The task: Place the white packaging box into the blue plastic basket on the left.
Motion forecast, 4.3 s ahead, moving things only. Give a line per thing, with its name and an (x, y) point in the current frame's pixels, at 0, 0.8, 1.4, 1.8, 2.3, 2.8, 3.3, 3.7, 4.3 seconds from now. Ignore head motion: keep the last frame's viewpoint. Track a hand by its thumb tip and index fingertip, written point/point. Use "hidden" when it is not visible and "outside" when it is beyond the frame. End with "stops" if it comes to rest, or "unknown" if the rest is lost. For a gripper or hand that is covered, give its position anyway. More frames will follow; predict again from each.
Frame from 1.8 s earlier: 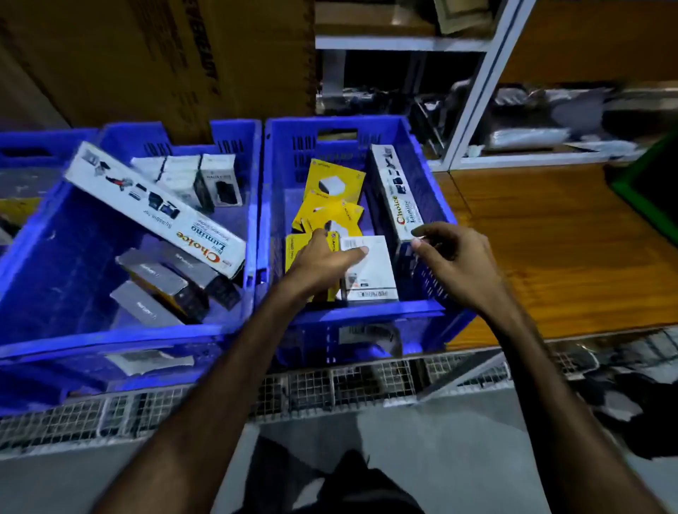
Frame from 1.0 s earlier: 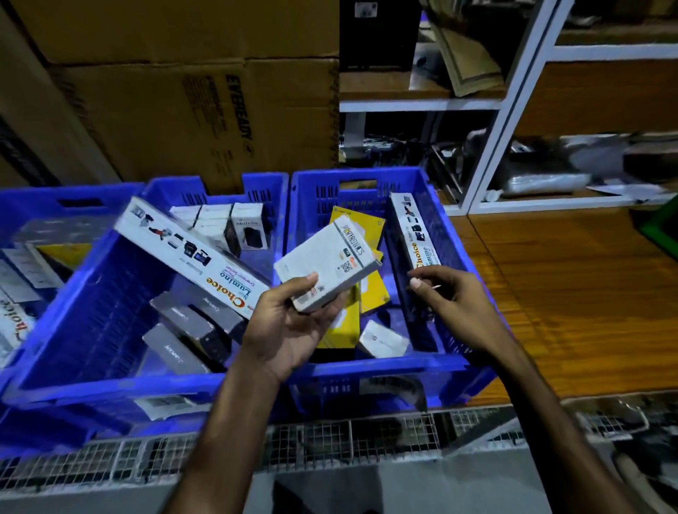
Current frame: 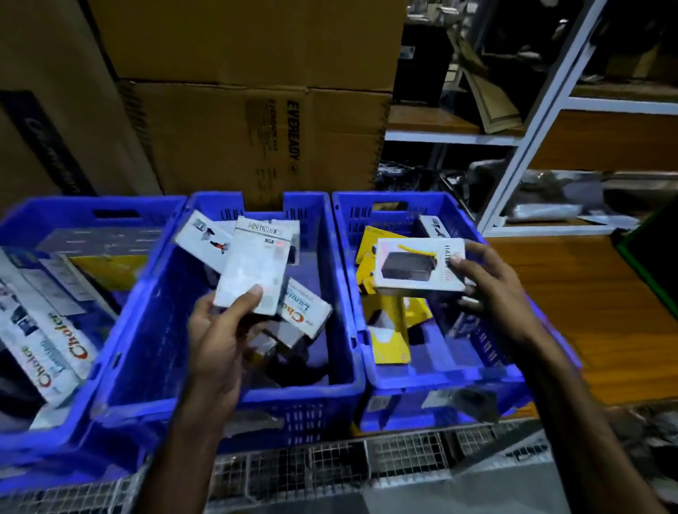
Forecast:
white Portronics charger box: (254, 265) (240, 290) stops
white box with black charger picture: (418, 265) (294, 255) (299, 258) stops
long Choice extension socket box: (252, 273) (252, 273) (230, 266) (250, 243) (295, 201) (441, 234) (483, 299) (482, 296) (483, 293)
left hand: (256, 293)/(248, 284) (177, 317)/(138, 289) (216, 325)/(213, 325) (211, 322)/(207, 332) (227, 321)/(223, 325) (412, 279)/(381, 235) (507, 303)/(466, 264) (461, 284)/(413, 253) (383, 287)/(381, 272)
right hand: (451, 263)/(451, 248) (299, 253)/(306, 243) (236, 304)/(258, 246) (249, 267)/(274, 236) (313, 209)/(316, 203) (487, 236)/(462, 241) (547, 259)/(539, 228) (518, 232)/(524, 209) (417, 281)/(413, 267)

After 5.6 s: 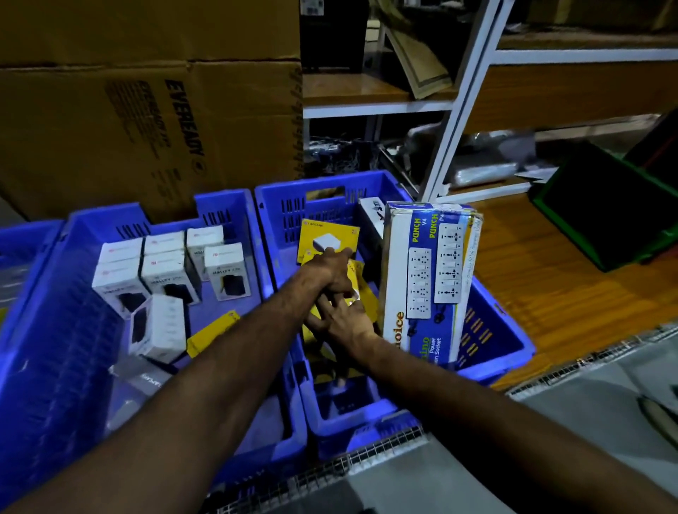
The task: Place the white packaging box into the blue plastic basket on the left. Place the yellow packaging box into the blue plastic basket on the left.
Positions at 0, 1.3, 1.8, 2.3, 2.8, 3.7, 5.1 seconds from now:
yellow Lapcare charger box: (350, 281) (123, 264) outside outside hidden hidden hidden
yellow Lapcare charger box: (331, 350) (245, 271) outside outside outside outside outside
white Adapto charger box: outside outside outside outside outside outside (126, 294)
white and brown 65W charger box: outside outside outside outside outside outside (201, 330)
left hand: (352, 295)/(347, 255) (92, 289)/(57, 297) outside outside outside outside (89, 321)/(65, 273)
right hand: (329, 351)/(302, 301) (252, 273)/(264, 264) outside outside outside outside (183, 343)/(227, 284)

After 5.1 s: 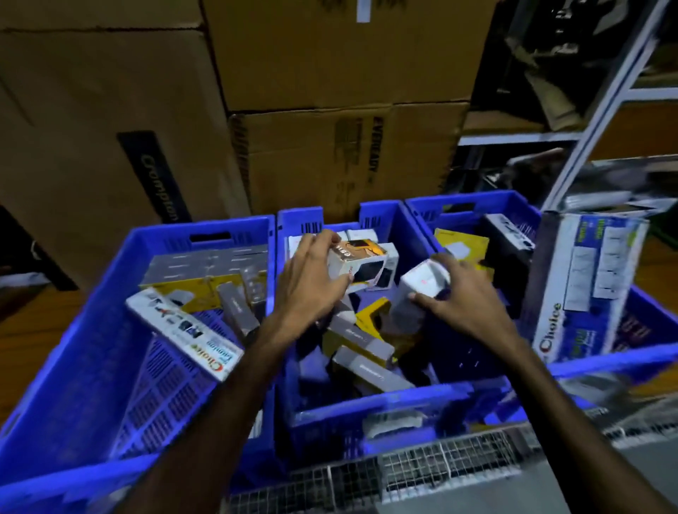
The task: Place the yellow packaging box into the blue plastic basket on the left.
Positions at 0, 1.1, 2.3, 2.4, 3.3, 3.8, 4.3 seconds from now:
white Adapto charger box: (357, 263) (353, 281) stops
white and brown 65W charger box: (420, 291) (402, 357) hidden hidden (429, 365) stops
yellow Lapcare box with grey sides: (360, 339) (362, 342) (237, 274) (192, 296) (113, 382) (107, 410) (107, 410)
yellow Lapcare box with grey sides: (371, 372) (371, 372) (309, 305) (276, 309) (248, 292) (254, 288) (254, 288)
white and brown 65W charger box: (226, 428) (226, 428) (226, 428) (226, 428) (226, 428) (235, 425) (241, 423)
left hand: (350, 275)/(339, 241) (341, 343)/(349, 324) (211, 306)/(220, 306) (165, 329)/(171, 331) (126, 363)/(114, 364) unknown
right hand: (410, 298)/(433, 261) (395, 376)/(396, 355) (344, 302)/(358, 317) (310, 304)/(323, 317) (230, 297)/(233, 297) (264, 364)/(255, 350) (274, 373)/(263, 360)

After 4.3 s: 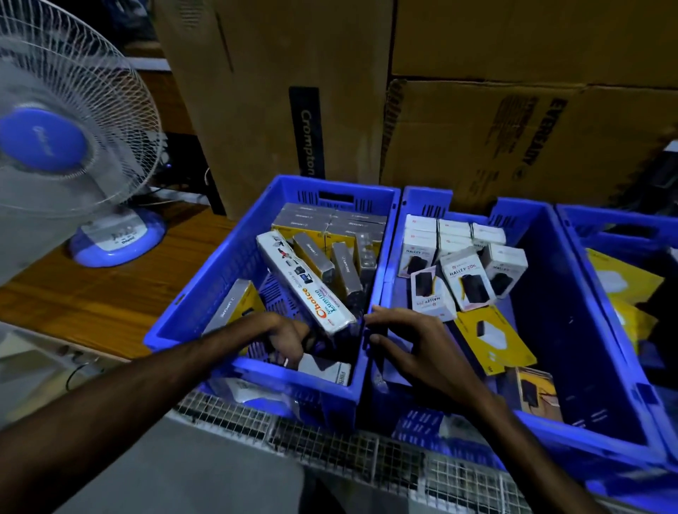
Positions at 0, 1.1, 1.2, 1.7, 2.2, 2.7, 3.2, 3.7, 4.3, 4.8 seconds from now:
white and brown 65W charger box: (323, 369) (340, 319) (359, 313) (451, 350) (426, 357) stops
yellow Lapcare charger box: (494, 338) (494, 338) (494, 338) (494, 338) (485, 334) (474, 336) (493, 323) (532, 287) (425, 267) (256, 291)
left hand: (288, 368)/(296, 360) (315, 353)/(324, 292) (331, 344)/(339, 279) (428, 328)/(433, 300) (449, 324)/(454, 310) (454, 330)/(452, 317) (458, 335)/(456, 322) (458, 338)/(457, 326) (380, 312)/(380, 312) (250, 321)/(247, 317)
right hand: (374, 337)/(367, 321) (374, 339)/(382, 291) (396, 332)/(404, 289) (488, 322)/(494, 297) (485, 350)/(514, 320) (476, 362)/(512, 307) (503, 314)/(528, 334) (543, 314)/(550, 319) (452, 281)/(456, 279) (272, 281)/(287, 275)

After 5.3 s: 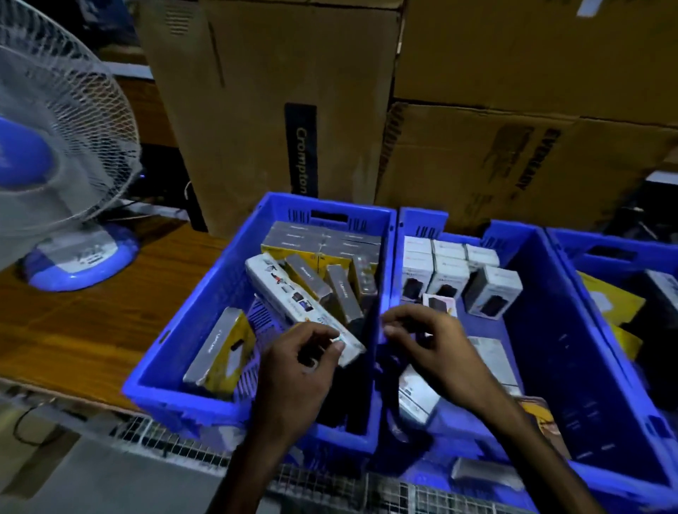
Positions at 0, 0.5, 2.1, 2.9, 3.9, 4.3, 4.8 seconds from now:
yellow Lapcare charger box: (270, 363) (283, 401) stops
yellow Lapcare charger box: (610, 300) (610, 300) (613, 305) (652, 214) (246, 322) (229, 339) (208, 360)
yellow Lapcare charger box: (626, 341) (626, 341) (594, 334) outside (359, 267) (318, 287) (316, 288)
left hand: (340, 341)/(338, 339) (531, 364)/(531, 355) (606, 307)/(616, 280) (639, 228)/(616, 200) (246, 318)/(225, 326) (273, 315)/(262, 302) (270, 324)/(302, 282)
right hand: (385, 329)/(383, 327) (606, 356)/(603, 352) (592, 373)/(621, 322) outside (362, 264)/(376, 262) (345, 287)/(358, 278) (352, 314)/(355, 312)

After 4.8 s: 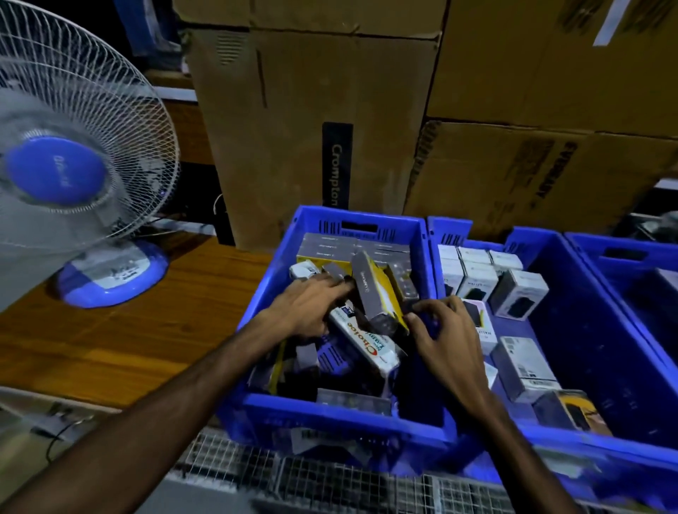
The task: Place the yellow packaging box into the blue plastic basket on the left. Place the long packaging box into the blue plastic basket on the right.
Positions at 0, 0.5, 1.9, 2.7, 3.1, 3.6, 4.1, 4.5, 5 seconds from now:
long Choice extension socket box: (344, 320) (344, 319) (419, 273) outside outside outside stops
left hand: (322, 330)/(349, 288) (324, 321)/(351, 297) (372, 275)/(380, 234) outside outside outside outside outside/(650, 259) (663, 319)/(658, 314)
right hand: (410, 316)/(412, 313) (415, 314)/(415, 314) (457, 308)/(439, 302) outside outside outside outside outside outside

